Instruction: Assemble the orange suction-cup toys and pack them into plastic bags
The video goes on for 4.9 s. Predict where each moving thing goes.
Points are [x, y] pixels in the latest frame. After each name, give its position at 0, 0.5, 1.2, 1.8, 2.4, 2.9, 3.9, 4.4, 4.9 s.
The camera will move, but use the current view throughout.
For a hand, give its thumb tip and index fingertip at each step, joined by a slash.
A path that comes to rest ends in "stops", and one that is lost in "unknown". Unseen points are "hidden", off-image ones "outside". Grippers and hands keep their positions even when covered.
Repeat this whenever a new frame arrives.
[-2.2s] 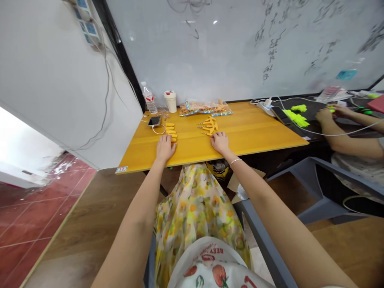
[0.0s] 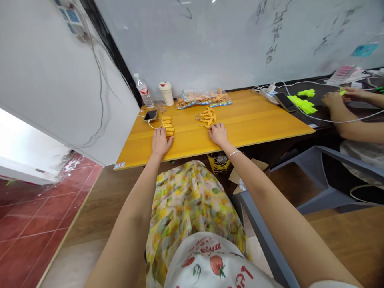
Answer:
orange plastic sleeve: [167, 118] [167, 118] [167, 118] [167, 118] [167, 118] [167, 118] [170, 118] [170, 119] [174, 113]
orange T-handle corkscrew: [208, 110] [208, 110] [208, 110] [208, 110] [208, 110] [208, 110] [207, 108] [187, 112] [193, 108]
left hand: [172, 137]/[167, 128] [172, 136]/[167, 129] [173, 137]/[167, 128] [175, 137]/[171, 130] [171, 135]/[170, 130] [160, 114]/[157, 111] [163, 118]/[168, 118] [169, 120]/[168, 118] [174, 116]/[175, 111]

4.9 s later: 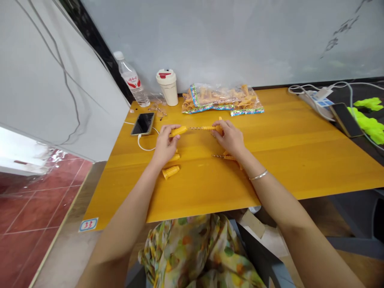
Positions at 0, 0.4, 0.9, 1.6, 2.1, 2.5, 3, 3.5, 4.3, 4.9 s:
orange plastic sleeve: [179, 131] [187, 137] [184, 136] [183, 135] [186, 142] [187, 140] [186, 139] [183, 137] [185, 137] [187, 142]
orange T-handle corkscrew: [210, 128] [206, 133] [205, 135] [204, 142] [203, 144] [208, 138] [206, 138] [203, 134] [205, 134] [201, 139]
left hand: [179, 136]/[180, 128] [186, 139]/[189, 133] [187, 137]/[186, 133] [184, 136]/[180, 134] [188, 138]/[185, 140] [189, 139]/[184, 137] [191, 142]/[183, 137] [187, 139]/[180, 136] [190, 138]/[183, 134] [184, 138]/[181, 129]
right hand: [214, 131]/[213, 126] [207, 136]/[205, 130] [203, 137]/[205, 135] [207, 129]/[204, 126] [206, 133]/[207, 136] [218, 125]/[207, 136] [211, 125]/[204, 147] [212, 137]/[203, 134] [202, 138]/[199, 130] [203, 141]/[201, 134]

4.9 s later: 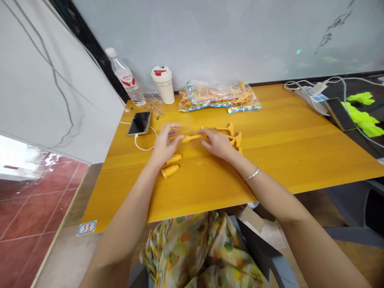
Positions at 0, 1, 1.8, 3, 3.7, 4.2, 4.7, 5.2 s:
orange plastic sleeve: hidden [164, 142] [182, 135] [182, 136] [178, 138] [179, 137] [179, 136] [177, 124]
orange T-handle corkscrew: [199, 137] [196, 127] stops
orange T-handle corkscrew: [227, 129] [221, 127] [202, 131] [205, 136] [201, 138] [201, 137] [200, 136] [192, 119]
left hand: [182, 136]/[179, 128] [156, 145]/[162, 138] [182, 139]/[182, 132] [188, 140]/[183, 133] [185, 140]/[182, 134] [186, 138]/[183, 135] [184, 135]/[180, 132] [179, 127]/[174, 125]
right hand: [202, 139]/[199, 132] [223, 129]/[222, 126] [202, 136]/[200, 128] [211, 120]/[210, 145] [208, 137]/[199, 143] [208, 123]/[200, 136] [203, 128]/[200, 143] [195, 146]/[187, 143]

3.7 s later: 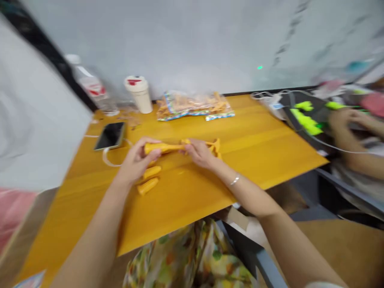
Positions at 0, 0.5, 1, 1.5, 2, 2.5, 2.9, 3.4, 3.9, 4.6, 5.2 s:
orange plastic sleeve: [156, 148] [157, 146] [157, 145] [155, 133] [164, 132] [159, 131] stops
orange plastic sleeve: [147, 161] [147, 161] [147, 161] [147, 161] [147, 161] [147, 161] [148, 145] [152, 143] [156, 143] [156, 148] [158, 152]
orange T-handle corkscrew: [179, 146] [182, 144] [181, 144] [172, 127] [175, 128] [173, 126] stops
orange T-handle corkscrew: [212, 145] [212, 145] [212, 145] [212, 145] [212, 145] [210, 145] [211, 140] [168, 139] [169, 143] [173, 150] [172, 149]
left hand: [164, 149]/[160, 143] [165, 147]/[162, 144] [162, 144]/[159, 142] [158, 136]/[152, 134] [155, 133]/[159, 128] [136, 166]/[144, 154] [145, 151]/[146, 145] [149, 144]/[149, 141] [153, 147]/[154, 142] [157, 152]/[153, 146] [156, 146]/[155, 150]
right hand: [187, 145]/[180, 151] [188, 130]/[181, 144] [182, 136]/[182, 151] [176, 154]/[168, 152] [176, 146]/[169, 144] [207, 136]/[203, 134] [213, 139]/[213, 138] [184, 138]/[181, 136] [183, 142]/[180, 139] [177, 149]/[175, 141] [177, 148]/[177, 135]

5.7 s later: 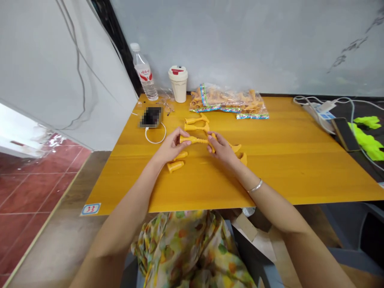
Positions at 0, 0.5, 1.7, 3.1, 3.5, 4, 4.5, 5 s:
orange plastic sleeve: [181, 155] [181, 155] [181, 155] [181, 155] [180, 155] [183, 141] [190, 145] [190, 144]
orange T-handle corkscrew: [236, 148] [236, 148] [236, 148] [228, 142] [231, 132] [208, 137] [208, 144] [212, 142]
left hand: [193, 142]/[187, 139] [191, 140]/[189, 135] [193, 140]/[188, 137] [190, 142]/[192, 136] [187, 151]/[180, 149] [190, 144]/[185, 140] [198, 147]/[196, 141] [198, 146]/[199, 142]
right hand: [207, 133]/[205, 134] [210, 140]/[208, 138] [214, 130]/[206, 137] [226, 142]/[227, 141] [230, 134]/[229, 131] [213, 139]/[206, 136] [204, 147]/[201, 136] [206, 139]/[207, 126]

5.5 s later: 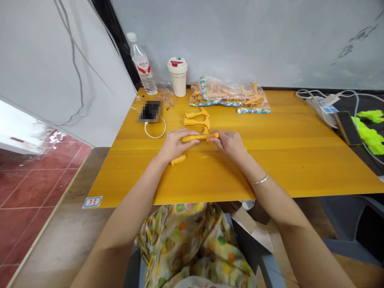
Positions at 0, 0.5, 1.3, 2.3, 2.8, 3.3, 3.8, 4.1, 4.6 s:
orange plastic sleeve: [190, 138] [191, 139] [194, 142] [194, 143] [189, 139] [185, 132] [185, 131] [190, 140] [188, 141]
orange T-handle corkscrew: [211, 136] [210, 139] [213, 139] [214, 144] [210, 136] [206, 125] [201, 122] [207, 139] [205, 140]
left hand: [199, 141]/[198, 136] [199, 141]/[199, 137] [202, 143]/[201, 139] [203, 145]/[202, 141] [198, 141]/[198, 136] [194, 132]/[191, 129] [187, 133]/[187, 127] [191, 143]/[193, 138] [188, 148]/[179, 146]
right hand: [207, 136]/[209, 136] [215, 129]/[209, 125] [206, 134]/[212, 137] [215, 124]/[210, 147] [207, 135]/[208, 136] [213, 128]/[206, 144] [206, 140]/[206, 140] [229, 125]/[229, 129] [231, 154]/[230, 151]

